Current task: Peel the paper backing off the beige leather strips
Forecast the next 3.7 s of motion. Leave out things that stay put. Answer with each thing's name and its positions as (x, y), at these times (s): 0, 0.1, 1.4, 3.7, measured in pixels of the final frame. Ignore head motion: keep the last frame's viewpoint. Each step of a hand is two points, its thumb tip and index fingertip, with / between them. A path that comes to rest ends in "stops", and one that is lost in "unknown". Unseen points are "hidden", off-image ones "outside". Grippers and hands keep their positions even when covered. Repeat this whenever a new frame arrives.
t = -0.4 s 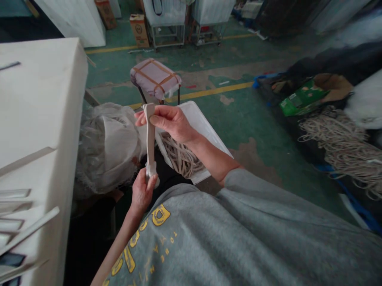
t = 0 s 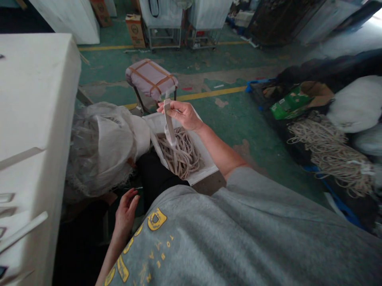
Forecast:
beige leather strip in white paper: (169, 127) (167, 135) hidden hidden
left hand: (137, 195)/(133, 190) (135, 197)/(131, 192) outside unknown
right hand: (161, 112)/(160, 115) (165, 125)/(166, 127) outside (136, 163)/(138, 168)

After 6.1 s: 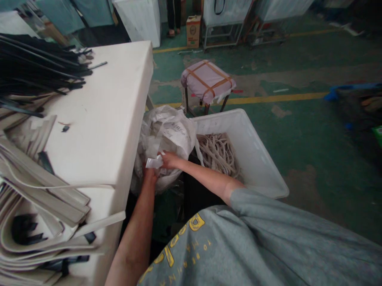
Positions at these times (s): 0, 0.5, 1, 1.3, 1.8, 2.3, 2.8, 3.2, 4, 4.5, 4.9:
white paper backing strip: (154, 163) (158, 166) (158, 197) (157, 198) (154, 206) (154, 203) (154, 205) (142, 210) (128, 192) (147, 201) (156, 208)
bunch of beige leather strips: hidden hidden hidden hidden hidden hidden (18, 179) (30, 192) (192, 196) (174, 201) (185, 205)
right hand: (160, 166)/(158, 160) (179, 159)/(172, 150) (158, 197)/(161, 200) (153, 199)/(163, 201) (139, 186)/(142, 188) (39, 212)/(49, 182) (52, 186)/(53, 185) (90, 193)/(97, 195) (226, 202)/(224, 202) (172, 206)/(177, 212) (187, 210)/(188, 210)

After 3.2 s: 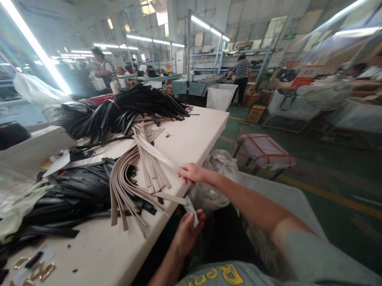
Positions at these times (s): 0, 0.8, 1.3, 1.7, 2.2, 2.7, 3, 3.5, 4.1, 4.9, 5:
white paper backing strip: (192, 211) (195, 189) (210, 202) (210, 214) (194, 219) (194, 220) (194, 219) (196, 226) (199, 261) (213, 253) (211, 248)
bunch of beige leather strips: (161, 156) (236, 231) (225, 219) (230, 233) (255, 235) (239, 236) (227, 240) (225, 236) (238, 244) (304, 261) (262, 252)
single beige leather strip: hidden hidden hidden hidden (237, 250) (223, 240) (221, 246) (224, 252) (238, 275) (256, 264) (239, 257)
left hand: (194, 213)/(195, 213) (202, 184)/(201, 185) (223, 208)/(218, 208) (221, 217)/(217, 218) (197, 219)/(201, 223) (203, 221)/(205, 226) (204, 226)/(201, 230) (216, 246)/(210, 247) (216, 268)/(208, 279) (235, 263)/(231, 272) (238, 260)/(234, 268)
right hand: (178, 174)/(180, 178) (270, 275)/(267, 275) (222, 222)/(221, 234) (230, 239)/(229, 242) (262, 272)/(268, 276) (246, 263)/(252, 274) (241, 268)/(248, 278) (238, 263)/(228, 254) (252, 268)/(229, 250) (278, 268)/(253, 247) (256, 259)/(237, 243)

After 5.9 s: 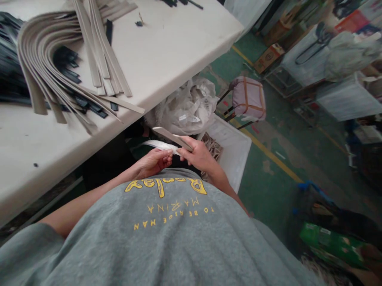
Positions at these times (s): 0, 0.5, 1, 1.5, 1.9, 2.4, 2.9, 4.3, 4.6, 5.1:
white paper backing strip: (159, 145) (166, 146) (170, 144) (173, 143) (180, 146) (190, 151) (212, 169) (210, 162) (210, 166) (207, 172)
bunch of beige leather strips: (174, 138) (174, 139) (183, 137) (211, 142) (203, 173) (197, 186) (329, 200) (252, 121) (242, 137) (258, 142)
single beige leather strip: (173, 149) (177, 150) (183, 150) (185, 149) (192, 155) (197, 167) (222, 177) (216, 152) (218, 155) (223, 161)
left hand: (172, 151)/(169, 152) (176, 151)/(171, 152) (180, 149)/(174, 151) (182, 149)/(177, 150) (188, 153)/(182, 152) (197, 163)/(195, 159) (171, 133)/(175, 132) (228, 142)/(223, 142) (235, 147)/(224, 151) (226, 158)/(221, 159)
right hand: (181, 151)/(175, 141) (182, 151)/(176, 141) (185, 149)/(180, 140) (195, 149)/(188, 143) (197, 160)/(188, 154) (198, 168)/(193, 163) (288, 198)/(279, 197) (230, 131)/(226, 126) (237, 135)/(232, 140) (252, 147)/(237, 145)

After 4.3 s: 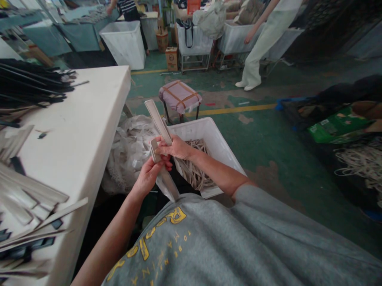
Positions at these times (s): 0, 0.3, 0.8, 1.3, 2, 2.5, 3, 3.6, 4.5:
white paper backing strip: (167, 187) (167, 192) (174, 195) (178, 192) (190, 165) hidden hidden hidden hidden
bunch of beige leather strips: (164, 131) (168, 148) (178, 142) (180, 143) (200, 120) (170, 150) (118, 200) (142, 180) (138, 165)
single beige leather strip: (164, 175) (165, 178) (174, 176) (177, 174) (192, 155) hidden hidden hidden hidden
left hand: (164, 160)/(166, 159) (169, 160)/(171, 166) (176, 170)/(179, 170) (173, 171)/(182, 175) (177, 175)/(175, 169) (152, 181)/(154, 176) (123, 201)/(130, 206) (123, 172)/(132, 176) (133, 189)/(134, 191)
right hand: (153, 154)/(154, 149) (160, 153)/(166, 155) (174, 152)/(171, 156) (175, 148)/(176, 153) (195, 133)/(196, 140) (174, 155)/(173, 162) (125, 204)/(135, 209) (145, 185)/(151, 191) (144, 173)/(145, 181)

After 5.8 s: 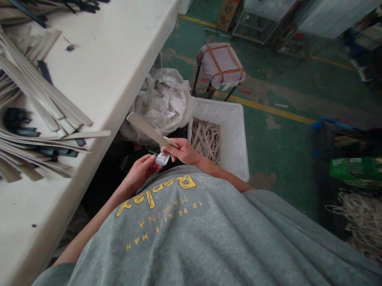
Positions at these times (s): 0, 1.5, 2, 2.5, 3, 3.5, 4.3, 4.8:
bunch of beige leather strips: (152, 132) (148, 142) (146, 122) (166, 121) (179, 148) stops
white paper backing strip: (162, 159) (151, 164) (157, 152) (157, 142) (150, 130) (152, 129) (155, 131) (158, 135)
left hand: (158, 155)/(157, 161) (152, 166)/(151, 171) (157, 157)/(152, 145) (164, 143)/(161, 146) (154, 130)/(155, 132) (157, 128)/(158, 132) (155, 129)/(158, 132) (167, 136)/(165, 141)
right hand: (164, 145)/(163, 151) (157, 152)/(155, 159) (150, 136)/(152, 139) (168, 127)/(165, 133) (191, 161)/(195, 167) (189, 161)/(189, 163) (188, 161)/(188, 161) (182, 156)/(183, 161)

